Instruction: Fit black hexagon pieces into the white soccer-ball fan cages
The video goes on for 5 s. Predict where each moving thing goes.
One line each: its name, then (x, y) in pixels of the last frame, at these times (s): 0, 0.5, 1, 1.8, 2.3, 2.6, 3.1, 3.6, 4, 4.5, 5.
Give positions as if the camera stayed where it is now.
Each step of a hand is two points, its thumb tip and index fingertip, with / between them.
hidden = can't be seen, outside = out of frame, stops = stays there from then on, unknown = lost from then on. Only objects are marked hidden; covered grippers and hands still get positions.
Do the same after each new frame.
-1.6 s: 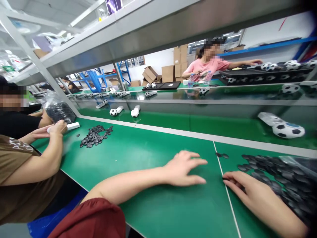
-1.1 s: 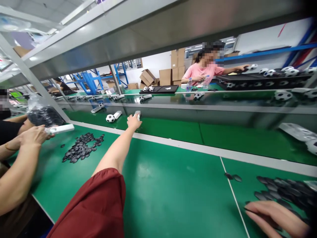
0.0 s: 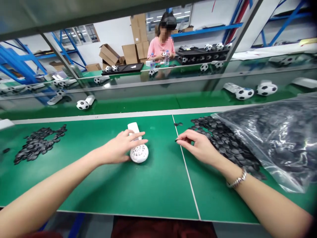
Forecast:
white soccer-ball handheld fan: (137, 144) (155, 149) (153, 148) (155, 148) (154, 148) (156, 150) (150, 145) stops
black hexagon piece: (176, 140) (172, 150) (167, 150) (167, 151) (166, 150) (169, 151) (159, 150) stops
black hexagon piece: (176, 124) (176, 124) (176, 124) (176, 124) (176, 124) (176, 124) (175, 121) (174, 124) (172, 139) (171, 146) (168, 151)
left hand: (131, 156)/(147, 142) (171, 156)/(165, 135) (171, 153)/(168, 134) (170, 155)/(168, 134) (170, 153)/(167, 133) (170, 154)/(167, 135) (153, 148)/(164, 137) (151, 146)/(165, 136) (151, 146)/(165, 136) (155, 150)/(165, 135) (171, 156)/(165, 136)
right hand: (179, 140)/(178, 142) (175, 150)/(174, 151) (169, 150)/(171, 141) (169, 151)/(167, 136) (169, 150)/(166, 137) (173, 137)/(170, 132) (177, 123)/(173, 123) (173, 125)/(173, 124) (172, 141)/(170, 139) (174, 146)/(170, 148) (168, 149)/(168, 145)

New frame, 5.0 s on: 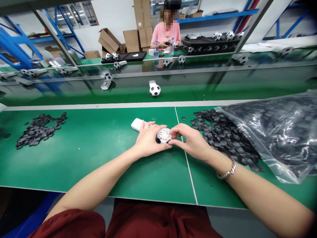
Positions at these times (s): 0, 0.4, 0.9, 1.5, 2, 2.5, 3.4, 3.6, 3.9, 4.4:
white soccer-ball handheld fan: (155, 132) (155, 132) (156, 133) (158, 131) (160, 132) (160, 131) (162, 128) stops
black hexagon piece: (169, 141) (168, 141) (167, 143) (166, 144) (164, 145) (164, 144) (159, 140) (159, 140) (160, 140) (157, 139)
black hexagon piece: hidden hidden hidden hidden (186, 123) (184, 123) (168, 140) (168, 140) stops
left hand: (172, 147)/(167, 128) (171, 148)/(167, 128) (171, 146)/(168, 130) (172, 150)/(170, 130) (169, 152)/(173, 131) (172, 150)/(170, 129) (168, 145)/(171, 131) (168, 145)/(171, 131) (166, 144)/(170, 131) (169, 144)/(166, 128)
right hand: (169, 140)/(170, 136) (168, 142)/(167, 130) (167, 142)/(166, 131) (184, 121)/(180, 122) (188, 123)/(187, 122) (184, 124)/(184, 123) (169, 141)/(171, 140) (168, 141)/(171, 140) (169, 136)/(174, 136) (187, 129)/(186, 128)

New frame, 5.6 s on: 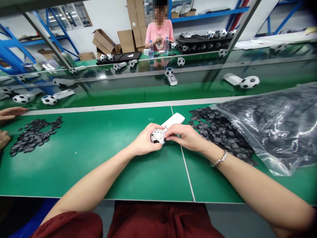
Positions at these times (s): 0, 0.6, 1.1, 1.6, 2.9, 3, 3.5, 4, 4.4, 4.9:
white soccer-ball handheld fan: (165, 130) (166, 128) (133, 88) (139, 88) (163, 89) stops
white soccer-ball handheld fan: (171, 76) (171, 76) (183, 70) hidden (165, 137) (165, 139) (162, 141) (159, 140) (161, 140) (162, 139)
left hand: (162, 145)/(165, 130) (163, 140)/(163, 131) (141, 96)/(137, 86) (145, 101)/(140, 90) (169, 143)/(163, 123) (171, 147)/(165, 121) (172, 146)/(169, 124) (173, 143)/(170, 126) (172, 143)/(171, 126) (176, 141)/(174, 135)
right hand: (167, 138)/(164, 140) (162, 137)/(166, 134) (187, 81)/(190, 76) unknown

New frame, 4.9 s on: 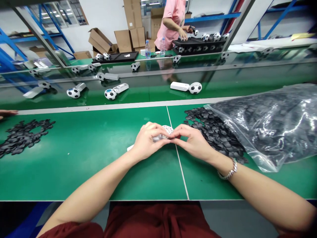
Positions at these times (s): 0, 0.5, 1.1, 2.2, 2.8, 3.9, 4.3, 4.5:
black hexagon piece: (169, 138) (170, 131) (172, 136) (174, 135) (167, 138) (169, 140) (160, 141) (160, 141)
left hand: (171, 141)/(169, 135) (167, 140)/(167, 131) (161, 141)/(166, 126) (162, 141)/(165, 125) (168, 141)/(166, 125) (166, 141)/(166, 125) (152, 140)/(169, 129) (152, 139)/(169, 128)
right hand: (170, 139)/(169, 139) (176, 135)/(167, 131) (175, 136)/(173, 136) (175, 135)/(174, 135) (170, 138)/(173, 137) (174, 128)/(174, 124) (185, 123)/(184, 125) (185, 121)/(183, 124)

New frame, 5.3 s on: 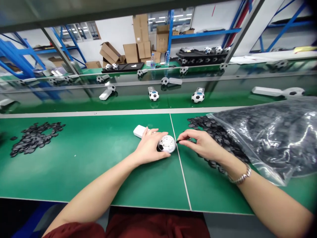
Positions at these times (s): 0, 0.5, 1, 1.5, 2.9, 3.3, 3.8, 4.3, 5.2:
black hexagon piece: (177, 141) (171, 151) (170, 149) (169, 149) (163, 153) (164, 153) (163, 154) (163, 154) hidden
black hexagon piece: hidden hidden hidden hidden hidden hidden hidden (186, 132) (180, 136)
left hand: (170, 157)/(168, 135) (173, 156)/(168, 135) (171, 152)/(168, 134) (173, 156)/(168, 135) (172, 158)/(174, 143) (172, 155)/(174, 145) (171, 157)/(174, 144) (171, 157)/(174, 144) (168, 156)/(169, 139)
right hand: (180, 141)/(179, 142) (174, 150)/(173, 152) (171, 149)/(171, 140) (185, 127)/(185, 127) (173, 152)/(174, 152) (171, 152)/(176, 150) (187, 136)/(187, 134) (190, 136)/(187, 135) (181, 137)/(180, 138)

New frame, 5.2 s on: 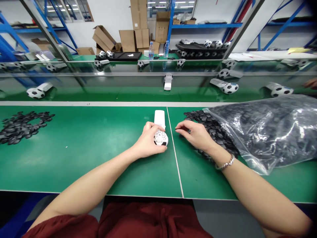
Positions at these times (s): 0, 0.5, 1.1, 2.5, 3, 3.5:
black hexagon piece: (164, 143) (157, 143) hidden hidden hidden hidden
black hexagon piece: (176, 129) (167, 139) (164, 141) hidden hidden (167, 135)
right hand: (177, 129)/(176, 130) (168, 139)/(167, 140) (165, 141)/(169, 139) (164, 135)/(166, 129) (165, 136)/(167, 130) (167, 137)/(167, 132)

